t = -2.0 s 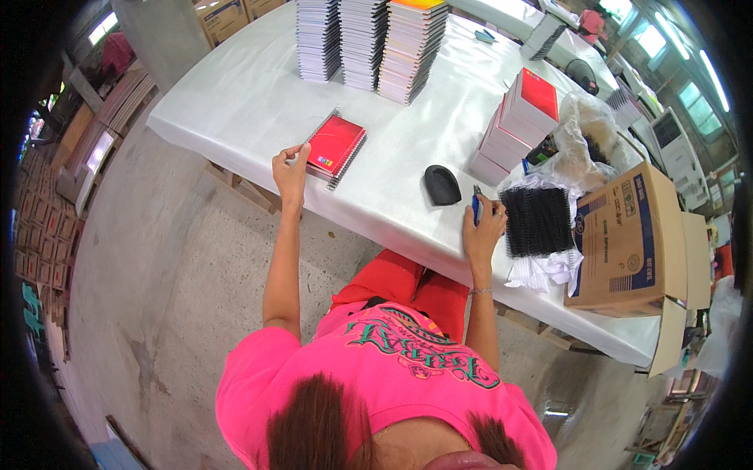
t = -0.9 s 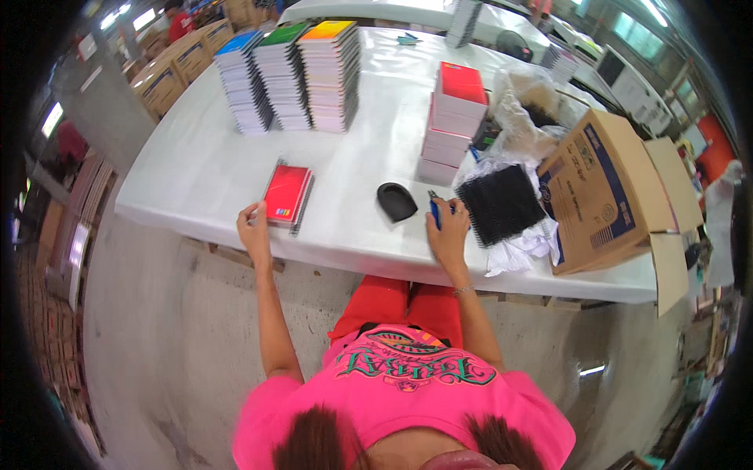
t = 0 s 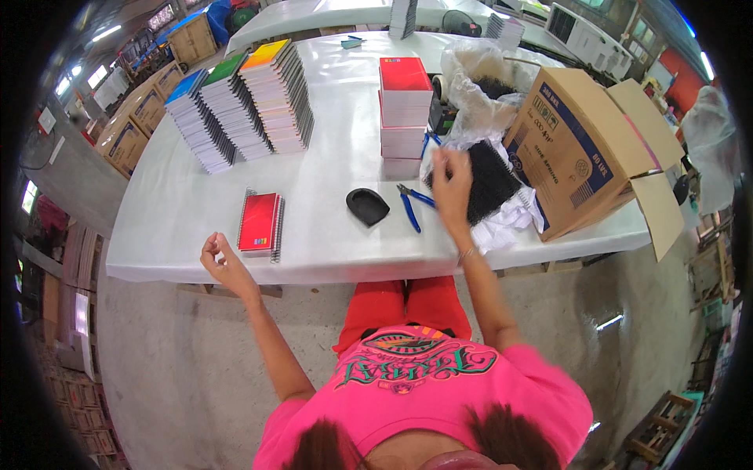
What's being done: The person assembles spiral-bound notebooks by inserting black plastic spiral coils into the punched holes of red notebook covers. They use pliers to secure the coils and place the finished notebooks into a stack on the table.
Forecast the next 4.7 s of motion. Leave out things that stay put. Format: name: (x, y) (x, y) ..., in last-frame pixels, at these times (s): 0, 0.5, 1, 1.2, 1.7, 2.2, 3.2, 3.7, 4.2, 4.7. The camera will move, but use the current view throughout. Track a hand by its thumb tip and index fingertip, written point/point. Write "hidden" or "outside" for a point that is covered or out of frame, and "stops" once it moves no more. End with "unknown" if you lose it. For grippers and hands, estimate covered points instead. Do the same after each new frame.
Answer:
small red notebook: (405, 74) (403, 74) (410, 86) (373, 200) (371, 232) stops
black spiral coil: hidden hidden hidden hidden hidden (515, 179) (435, 217) (433, 225) stops
left hand: (219, 236)/(216, 235) (381, 229)/(378, 217) (366, 210)/(359, 188) (361, 219)/(349, 189) (364, 241)/(382, 218) (396, 237)/(385, 223) (408, 231)/(392, 222) (406, 232)/(394, 223) (405, 232)/(395, 222) (399, 230)/(397, 212)
right hand: (436, 156)/(437, 155) (405, 77)/(419, 79) (425, 108)/(434, 84) (400, 201)/(393, 181) (493, 174)/(496, 164) (516, 182)/(519, 180) (428, 219)/(424, 208) (415, 228)/(411, 220) (416, 229)/(412, 221) (412, 224)/(414, 220)

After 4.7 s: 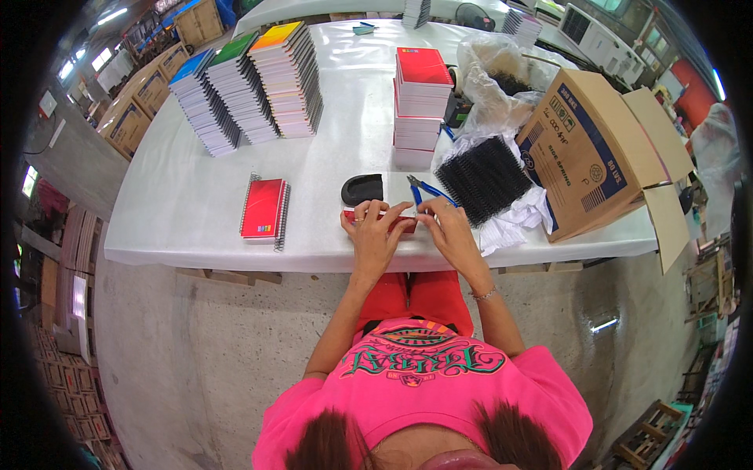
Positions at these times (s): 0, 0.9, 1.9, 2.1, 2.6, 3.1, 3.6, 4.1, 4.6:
black rubber pad: (362, 189) (362, 189) (370, 199) (367, 201) (381, 200) (382, 215) (380, 221) (385, 189) (397, 193)
small red notebook: (380, 221) (378, 223) (334, 231) (330, 233) (345, 224) (349, 229) (353, 224) (365, 222) (370, 220)
black spiral coil: (442, 220) (444, 220) (401, 236) (393, 233) (400, 231) (389, 240) (390, 234) (383, 222) (386, 219)
left hand: (409, 223)/(407, 204) (378, 221)/(365, 203) (329, 231)/(313, 219) (325, 231)/(308, 220) (343, 225)/(324, 209) (358, 234)/(332, 210) (366, 231)/(326, 189) (374, 230)/(341, 189) (377, 228)/(347, 187)
right hand: (423, 218)/(425, 214) (405, 222)/(409, 221) (374, 235)/(380, 205) (379, 231)/(381, 206) (401, 205)/(381, 193) (393, 230)/(388, 213) (396, 232)/(390, 214) (400, 199)/(391, 190) (392, 206)/(396, 191)

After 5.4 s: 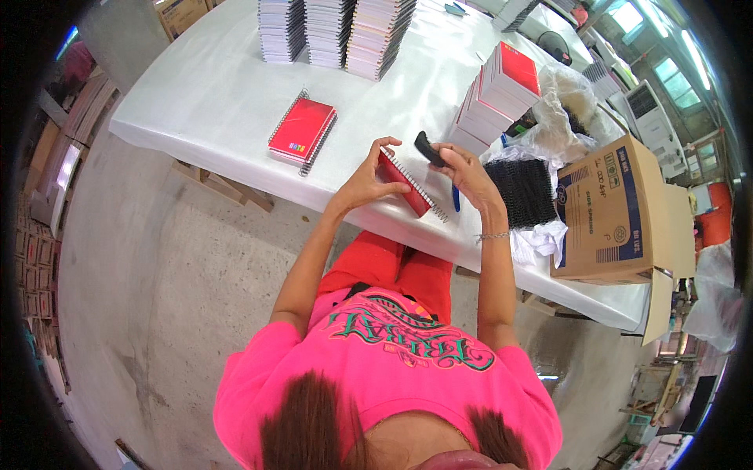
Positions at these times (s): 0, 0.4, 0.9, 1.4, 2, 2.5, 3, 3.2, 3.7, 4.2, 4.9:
blue-handled pliers: (456, 190) (458, 174) (469, 185) (381, 198) (379, 202) (393, 213) (458, 183) (460, 188) stops
small red notebook: (404, 183) (407, 173) (405, 176) (408, 175) (409, 172) (408, 171) (319, 95) (295, 110) (304, 130) (305, 131) (303, 125)
small red notebook: (520, 68) (520, 68) (520, 68) (520, 68) (520, 68) (520, 68) (520, 68) (520, 68) (520, 68) (520, 68) (523, 85)
black spiral coil: (414, 183) (412, 160) (412, 168) (414, 166) (414, 163) (413, 163) (321, 74) (315, 104) (321, 136) stops
left hand: (407, 192)/(397, 142) (392, 166)/(385, 150) (380, 168)/(378, 163) (372, 173)/(379, 162) (372, 176)/(380, 162) (376, 178)/(381, 165) (281, 81)/(287, 66) (305, 66)/(325, 60) (330, 103)/(341, 107) (331, 103)/(343, 106) (443, 113)/(477, 93)
right hand: (441, 150)/(428, 150) (434, 167)/(450, 144) (456, 190)/(486, 169) (374, 218)/(389, 181) (374, 220)/(388, 184) (394, 215)/(388, 195) (451, 194)/(468, 175) (465, 194)/(478, 176) (491, 183)/(504, 166) (553, 112)/(556, 106) (535, 97)/(548, 80)

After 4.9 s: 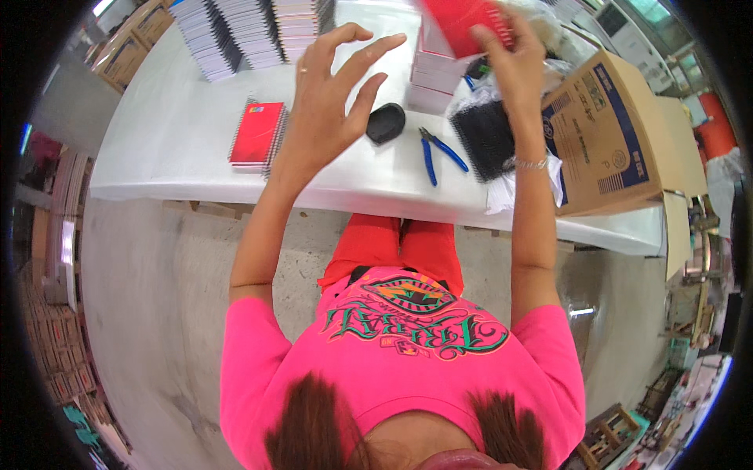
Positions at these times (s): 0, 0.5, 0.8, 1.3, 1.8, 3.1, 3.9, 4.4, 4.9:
small red notebook: (465, 21) (375, 157) (370, 162) (370, 163) (371, 162) (378, 152) (383, 151) (365, 152) (352, 145)
black spiral coil: hidden hidden (530, 145) (533, 138) (442, 165) (439, 169) (453, 171) (436, 177) (421, 168)
left hand: (376, 76)/(402, 43) (364, 151)/(378, 147) (367, 164)/(381, 149) (414, 167)/(386, 151) (409, 167)/(386, 153) (411, 160)/(388, 143) (400, 157)/(373, 141) (386, 160)/(358, 141) (370, 155)/(341, 136)
right hand: (481, 29)/(492, 8) (515, 134)/(528, 120) (522, 147)/(529, 143) (537, 132)/(534, 123) (426, 165)/(429, 156) (422, 153)/(418, 151) (432, 148)/(425, 144) (426, 155)/(423, 127) (392, 144)/(398, 120)

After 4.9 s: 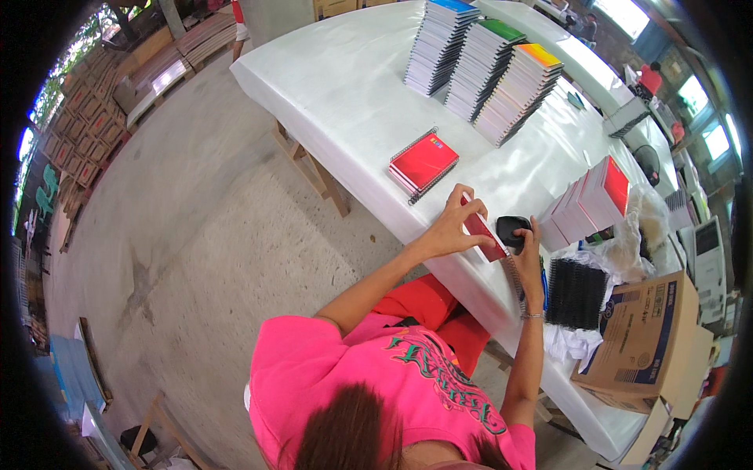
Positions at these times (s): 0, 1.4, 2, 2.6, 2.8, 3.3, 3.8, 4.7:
black rubber pad: (513, 231) (519, 268) (525, 267) (517, 271) (519, 270) (511, 274) (518, 260) (508, 251)
small red notebook: (482, 229) (486, 243) (489, 245) (486, 242) (484, 243) (478, 244) (476, 242) (484, 244)
black spiral coil: (516, 282) (508, 289) (518, 285) (501, 299) (497, 290) (496, 292) (489, 269) (505, 277)
left hand: (490, 246)/(482, 217) (491, 256)/(489, 218) (492, 256)/(489, 220) (490, 256)/(489, 221) (487, 257)/(488, 222) (482, 259)/(485, 226) (478, 261)/(481, 227) (488, 253)/(491, 203)
right hand: (500, 247)/(517, 233) (527, 278)/(523, 250) (522, 274)/(523, 257) (513, 275)/(514, 259) (523, 280)/(515, 258) (510, 292)/(509, 258) (510, 269)/(516, 250) (525, 258)/(515, 237)

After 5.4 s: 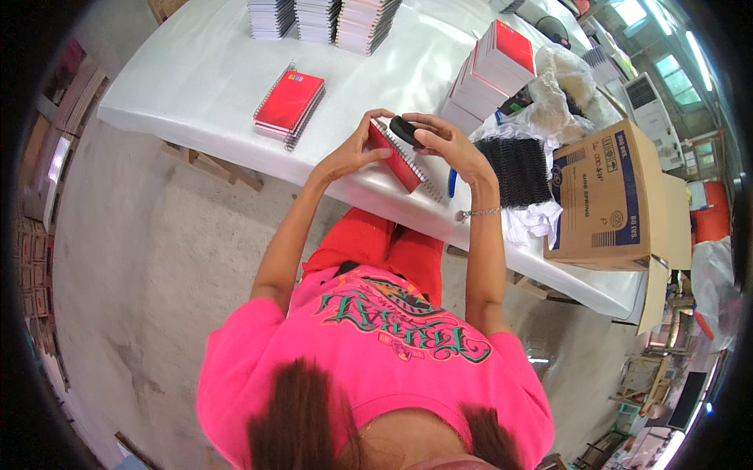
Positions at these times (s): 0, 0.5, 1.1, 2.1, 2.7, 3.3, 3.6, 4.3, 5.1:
blue-handled pliers: (454, 177) (456, 165) (450, 180) (389, 168) (388, 170) (461, 163) stops
small red notebook: (394, 156) (399, 149) (407, 153) (409, 153) (409, 152) (337, 88) (287, 90) (288, 98) (292, 101)
black spiral coil: (411, 162) (408, 137) (418, 141) (414, 141) (413, 138) (322, 68) (269, 75) (269, 91) (275, 91)
left hand: (394, 159)/(390, 117) (382, 141)/(376, 125) (387, 139)/(382, 137) (382, 151)/(386, 140) (377, 155)/(380, 143) (310, 94)/(303, 89) (262, 87)/(257, 88) (262, 105)/(260, 108) (230, 106)/(236, 100)
right hand: (410, 137)/(404, 123) (440, 158)/(460, 141) (445, 175)/(463, 156) (380, 180)/(390, 158) (377, 177)/(384, 157) (445, 159)/(453, 146) (442, 161)/(453, 146) (442, 162)/(442, 154) (444, 163)/(444, 156)

